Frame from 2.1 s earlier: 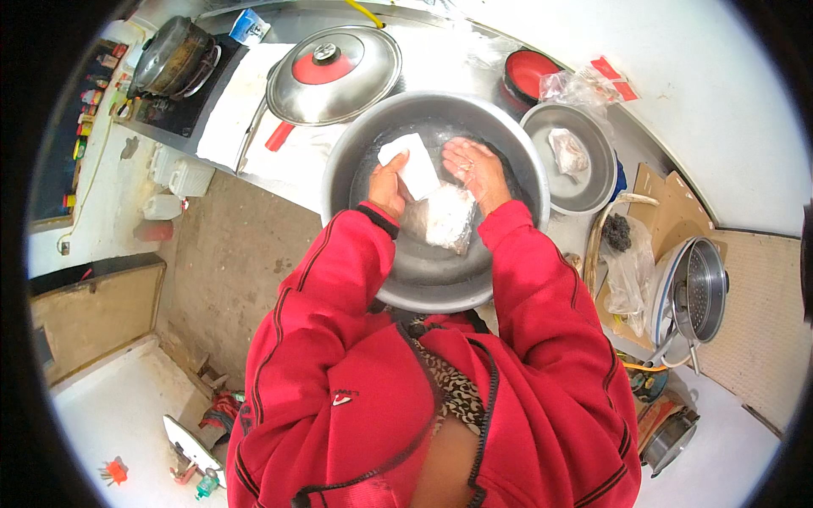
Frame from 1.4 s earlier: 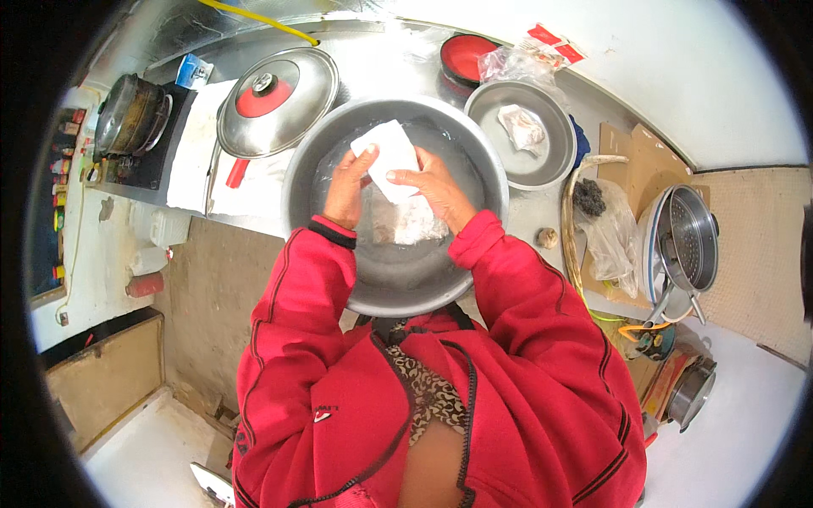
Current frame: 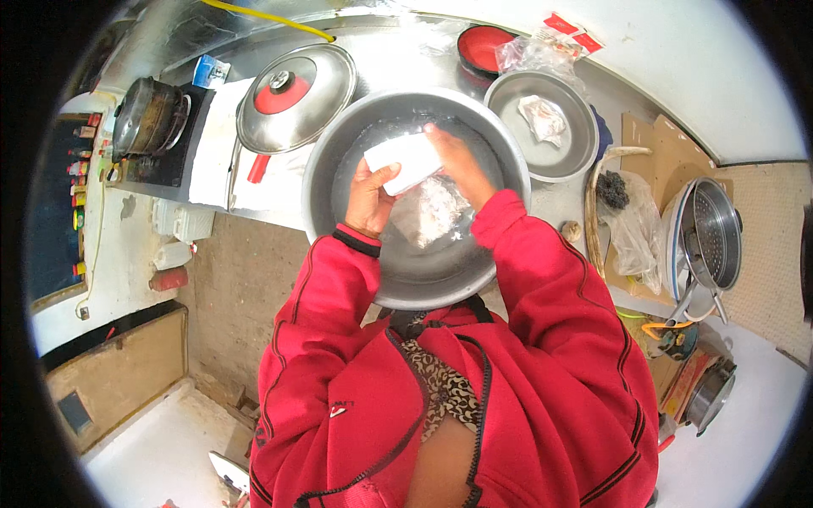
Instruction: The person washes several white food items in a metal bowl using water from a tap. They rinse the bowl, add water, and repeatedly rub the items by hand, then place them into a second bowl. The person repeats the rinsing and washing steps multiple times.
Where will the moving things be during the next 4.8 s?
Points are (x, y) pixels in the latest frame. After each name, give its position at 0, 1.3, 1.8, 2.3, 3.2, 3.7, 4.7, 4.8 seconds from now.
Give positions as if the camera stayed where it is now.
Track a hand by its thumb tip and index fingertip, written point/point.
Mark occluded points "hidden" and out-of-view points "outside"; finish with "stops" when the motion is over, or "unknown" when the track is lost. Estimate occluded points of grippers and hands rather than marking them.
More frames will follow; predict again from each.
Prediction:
small rectangular white pork fat block: (403, 161) (404, 167) (395, 159) (416, 161) (416, 153) (426, 162) (533, 138) (529, 140)
left hand: (397, 166)/(392, 146) (398, 166)/(406, 158) (393, 158)/(399, 153) (404, 158)/(415, 150) (423, 155)/(419, 146) (431, 166)/(427, 156) (448, 146)/(454, 143) (446, 145)/(452, 141)
right hand: (424, 131)/(415, 135) (455, 117)/(445, 130) (408, 154)/(411, 142) (427, 140)/(409, 141) (423, 127)/(420, 138) (434, 139)/(433, 154) (528, 122)/(539, 115) (522, 126)/(536, 114)

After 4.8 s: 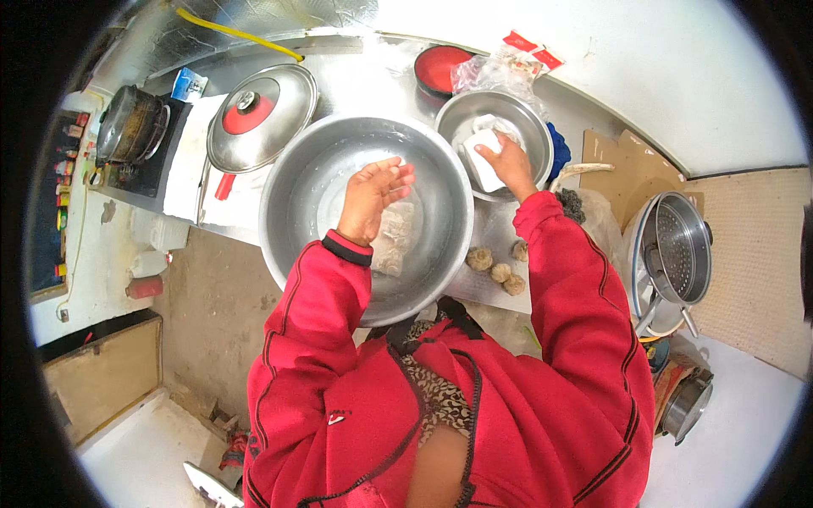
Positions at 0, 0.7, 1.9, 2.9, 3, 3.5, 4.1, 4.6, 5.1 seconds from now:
large white-pink pork belly slab: (391, 239) (387, 232) (352, 208) (360, 216) (358, 219) (353, 219) (377, 196) (352, 210) (354, 219)
left hand: (394, 167)/(402, 163) (395, 253)/(360, 212) (332, 210)/(340, 199) (354, 218)/(340, 202) (349, 222)/(334, 207) (346, 222)/(340, 207) (329, 204)/(323, 199) (356, 219)/(345, 197) (357, 227)/(344, 206)
right hand: (477, 147)/(494, 134) (454, 144)/(457, 134) (341, 239)/(335, 210) (374, 177)/(377, 194) (384, 166)/(390, 181) (337, 235)/(331, 218) (377, 197)/(377, 175) (345, 203)/(359, 167) (343, 190)/(359, 187)

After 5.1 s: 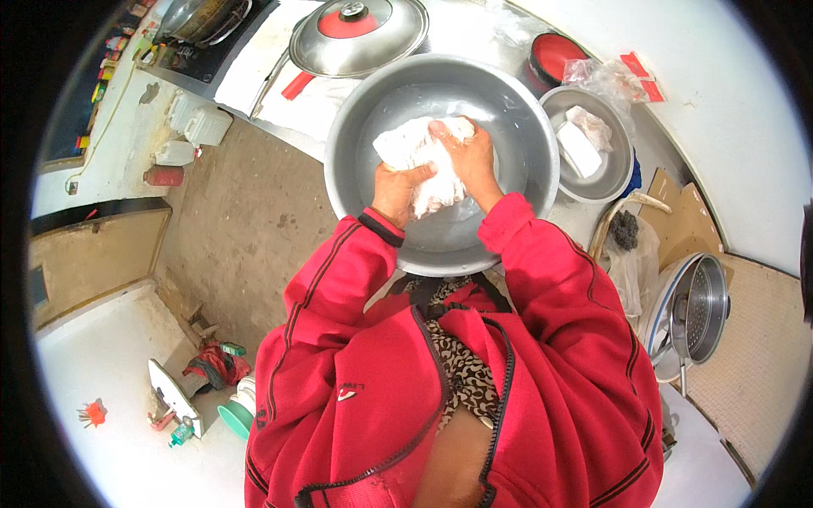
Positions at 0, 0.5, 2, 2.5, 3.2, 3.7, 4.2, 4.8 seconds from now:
large white-pink pork belly slab: (426, 163) (422, 178) (444, 169) (443, 176) (432, 159) (425, 162) (425, 169) (410, 181)
left hand: (433, 169)/(424, 145) (421, 181)/(416, 162) (445, 171)/(436, 143) (444, 168)/(441, 151) (439, 175)/(421, 147) (431, 176)/(424, 153) (430, 175)/(423, 156) (407, 176)/(401, 163)
right hand: (432, 128)/(444, 132) (483, 122)/(481, 130) (422, 140)/(436, 131) (456, 120)/(445, 136) (461, 128)/(455, 131) (425, 146)/(431, 128) (443, 122)/(439, 128) (507, 123)/(498, 130)

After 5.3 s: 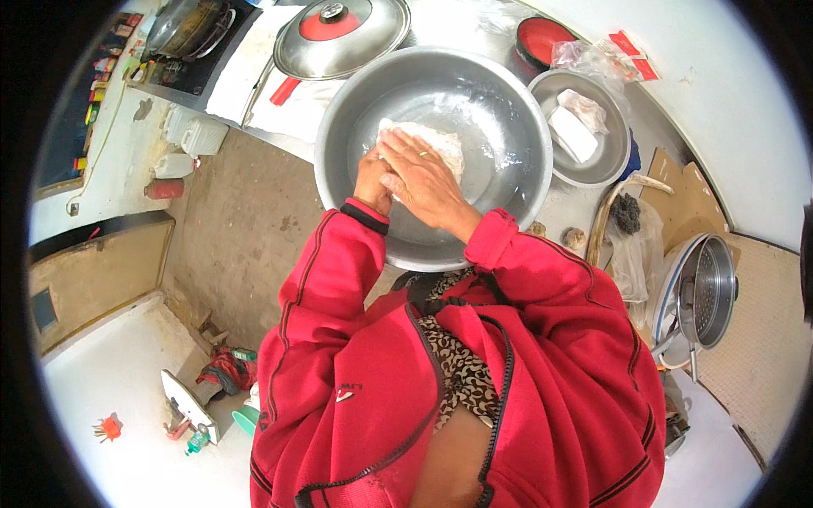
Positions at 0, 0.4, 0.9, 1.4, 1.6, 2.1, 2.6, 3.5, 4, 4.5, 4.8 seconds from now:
large white-pink pork belly slab: (424, 155) (423, 175) (422, 142) (421, 150) (423, 155) (420, 171) (401, 167) (407, 133) (430, 142) (429, 147) (428, 153)
left hand: (400, 154)/(402, 139) (411, 147)/(415, 138) (432, 164)/(420, 138) (433, 175)/(422, 150) (436, 170)/(426, 147) (421, 167)/(415, 149) (392, 161)/(387, 149) (401, 150)/(393, 126) (436, 157)/(418, 126) (439, 160)/(417, 136) (430, 167)/(412, 143)
right hand: (387, 173)/(384, 140) (416, 153)/(414, 142) (437, 128)/(436, 120) (420, 120)/(427, 112) (427, 114)/(430, 117) (447, 104)/(434, 127) (488, 102)/(479, 115) (458, 119)/(437, 125) (443, 121)/(452, 94) (442, 113)/(442, 102) (444, 112)/(437, 109)

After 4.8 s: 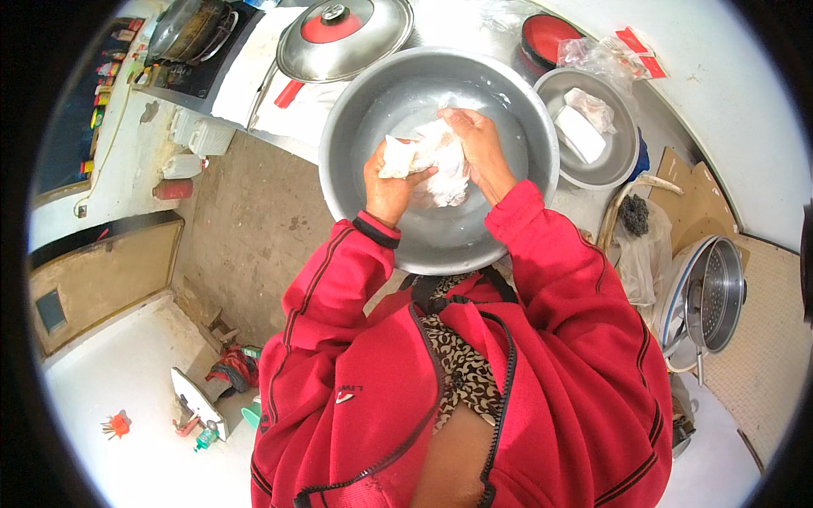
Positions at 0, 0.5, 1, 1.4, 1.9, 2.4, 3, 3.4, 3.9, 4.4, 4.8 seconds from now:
large white-pink pork belly slab: (432, 156) (404, 179) (413, 158) (422, 134) (421, 144) (420, 152) (411, 172) (399, 156) (396, 156) (404, 159) (419, 147)
left hand: (434, 170)/(415, 147) (398, 166)/(381, 150) (402, 148)/(397, 136) (401, 146)/(403, 125) (426, 154)/(421, 133) (437, 170)/(422, 141) (412, 186)/(406, 161) (407, 166)/(407, 148) (398, 170)/(389, 145) (400, 162)/(394, 149) (396, 142)/(407, 136)
right hand: (448, 115)/(440, 111) (496, 111)/(493, 118) (434, 147)/(439, 134) (454, 130)/(459, 114) (435, 117)/(439, 101) (447, 112)/(445, 121) (491, 102)/(480, 119) (425, 125)/(408, 117) (463, 114)/(462, 123) (401, 162)/(394, 143) (453, 132)/(444, 130)

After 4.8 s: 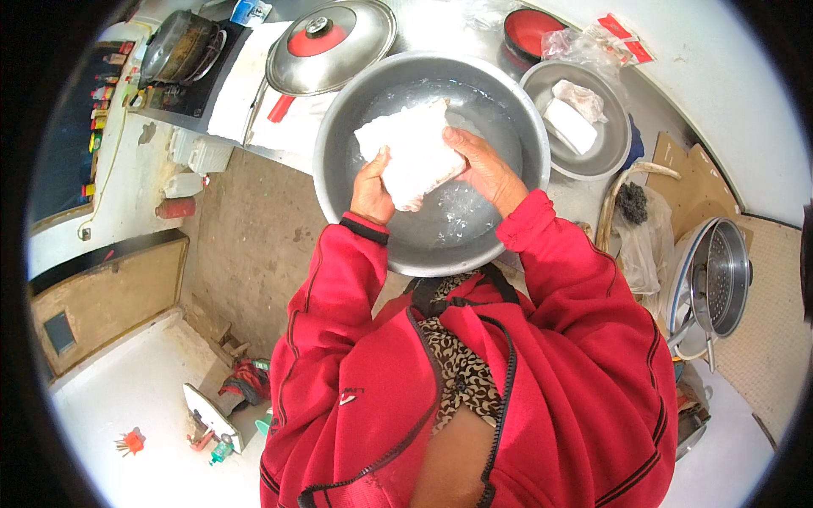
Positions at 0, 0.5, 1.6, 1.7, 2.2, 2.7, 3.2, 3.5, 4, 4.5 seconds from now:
large white-pink pork belly slab: (410, 151) (418, 138) (405, 151) (404, 151) (423, 152) (429, 171) (417, 145) (422, 147) stops
left hand: (387, 148)/(399, 142) (411, 147)/(425, 139) (388, 158)/(389, 144) (387, 157)/(389, 142) (384, 133)/(405, 130) (419, 166)/(422, 149) (415, 148)/(407, 121) (391, 130)/(406, 120) (420, 138)/(409, 125) (421, 142)/(409, 125)
right hand: (441, 133)/(434, 133) (428, 161)/(430, 138) (439, 127)/(439, 121) (443, 126)/(444, 120) (454, 113)/(433, 120) (411, 132)/(415, 126) (451, 120)/(437, 120) (445, 133)/(439, 117) (446, 118)/(441, 114) (438, 115)/(429, 113)

